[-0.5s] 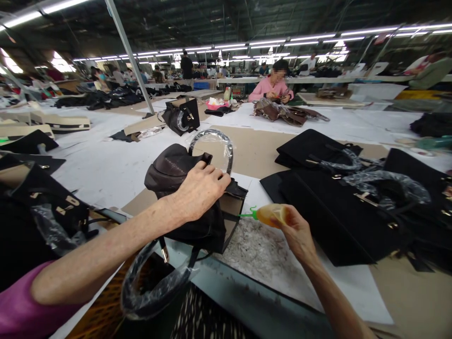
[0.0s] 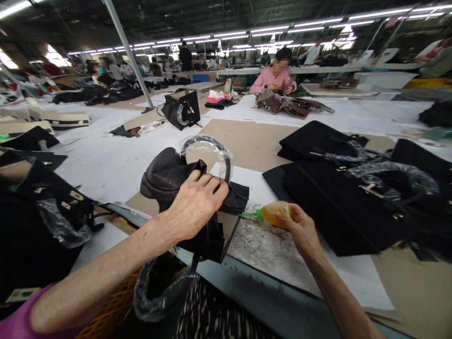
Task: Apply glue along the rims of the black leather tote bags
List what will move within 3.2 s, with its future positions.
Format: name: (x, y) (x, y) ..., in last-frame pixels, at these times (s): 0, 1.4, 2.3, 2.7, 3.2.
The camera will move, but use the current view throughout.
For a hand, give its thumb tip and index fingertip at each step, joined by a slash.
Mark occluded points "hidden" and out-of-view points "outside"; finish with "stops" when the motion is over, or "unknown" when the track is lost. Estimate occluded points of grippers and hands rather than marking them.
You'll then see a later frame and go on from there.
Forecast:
glue squeeze bottle with green nozzle: (275, 214) (276, 252) (279, 248) (278, 238) (278, 257)
right hand: (277, 211)/(280, 207) (280, 251)/(277, 239) (284, 252)/(286, 238) (282, 241)/(286, 229) (283, 259)/(284, 244)

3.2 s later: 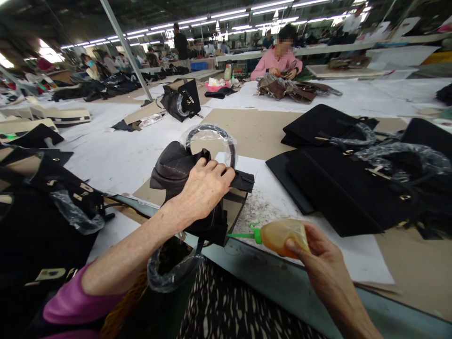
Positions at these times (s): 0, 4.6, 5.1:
glue squeeze bottle with green nozzle: (282, 237) hidden outside
black leather tote bag: (201, 193) (160, 104) (160, 104)
black leather tote bag: (352, 191) (352, 191) (328, 190)
left hand: (227, 185)/(227, 178) (189, 134)/(186, 131) (308, 153)/(300, 152)

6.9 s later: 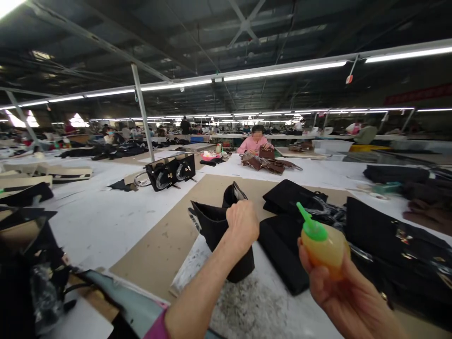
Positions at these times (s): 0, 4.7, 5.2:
glue squeeze bottle with green nozzle: (324, 249) (312, 242) (308, 249)
black leather tote bag: (225, 235) (214, 243) (218, 242)
left hand: (252, 221)/(254, 218) (237, 203)/(233, 207) (236, 204)/(231, 208)
right hand: (323, 255)/(319, 238) (329, 243)/(317, 231) (335, 258)/(314, 243)

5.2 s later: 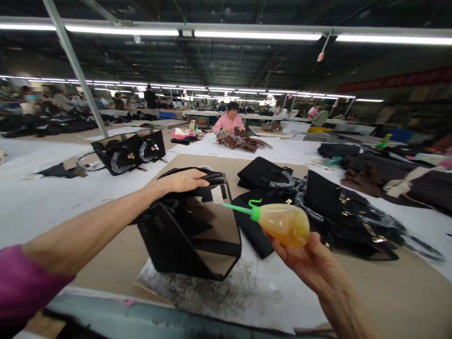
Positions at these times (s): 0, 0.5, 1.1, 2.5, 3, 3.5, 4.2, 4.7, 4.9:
glue squeeze bottle with green nozzle: (282, 224) (278, 239) (281, 235) (285, 230) (290, 240) (313, 225) (298, 215) (295, 223) (294, 226)
black leather tote bag: (189, 229) (192, 231) (192, 233) (195, 239) (197, 242) (194, 253) stops
left hand: (209, 186)/(204, 190) (206, 186)/(203, 190) (213, 190)/(209, 195) (218, 193)/(217, 196) (218, 193)/(215, 196) (220, 195)/(220, 197) (225, 208)/(226, 208) stops
right hand: (310, 232)/(287, 217) (302, 241)/(284, 231) (290, 240)/(282, 225) (299, 232)/(290, 224) (303, 246)/(291, 234) (327, 231)/(314, 210) (309, 218)/(306, 204) (306, 225)/(299, 209) (306, 229)/(298, 213)

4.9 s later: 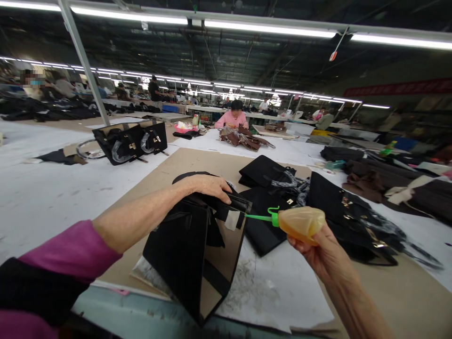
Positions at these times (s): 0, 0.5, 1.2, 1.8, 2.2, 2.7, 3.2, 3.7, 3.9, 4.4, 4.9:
glue squeeze bottle with green nozzle: (299, 224) (294, 246) (277, 278) (274, 286) (262, 259) (252, 247) (247, 259) (245, 265) (245, 267) (239, 278) (236, 290)
black leather tote bag: (196, 247) (199, 245) (201, 239) (199, 237) (185, 218) (185, 216) (187, 218) (186, 218) (186, 219) (183, 224) (182, 225)
left hand: (229, 203)/(229, 204) (230, 204)/(229, 206) (231, 205)/(229, 207) (225, 207)/(226, 210) (211, 203)/(208, 207) (211, 205)/(210, 208) (211, 205)/(209, 208) (210, 205)/(208, 208) stops
right hand: (312, 228)/(304, 212) (304, 248)/(297, 230) (286, 282)/(280, 260) (285, 289)/(275, 271) (270, 261)/(267, 248) (255, 247)/(257, 237) (251, 260)/(252, 249) (250, 266)/(251, 254) (250, 270)/(251, 258) (249, 280)/(246, 266) (246, 292)/(240, 275)

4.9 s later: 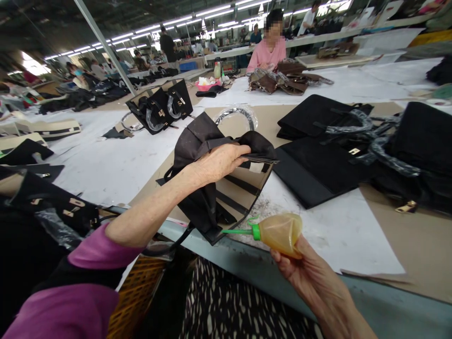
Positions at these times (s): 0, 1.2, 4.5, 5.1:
glue squeeze bottle with green nozzle: (280, 234) (277, 245) hidden hidden
black leather tote bag: (218, 178) (217, 178) (224, 180) (228, 185)
left hand: (244, 160)/(247, 160) (243, 160)/(244, 161) (240, 262)/(234, 257) (241, 159)/(237, 151)
right hand: (293, 238)/(282, 223) (288, 251)/(275, 240) unknown

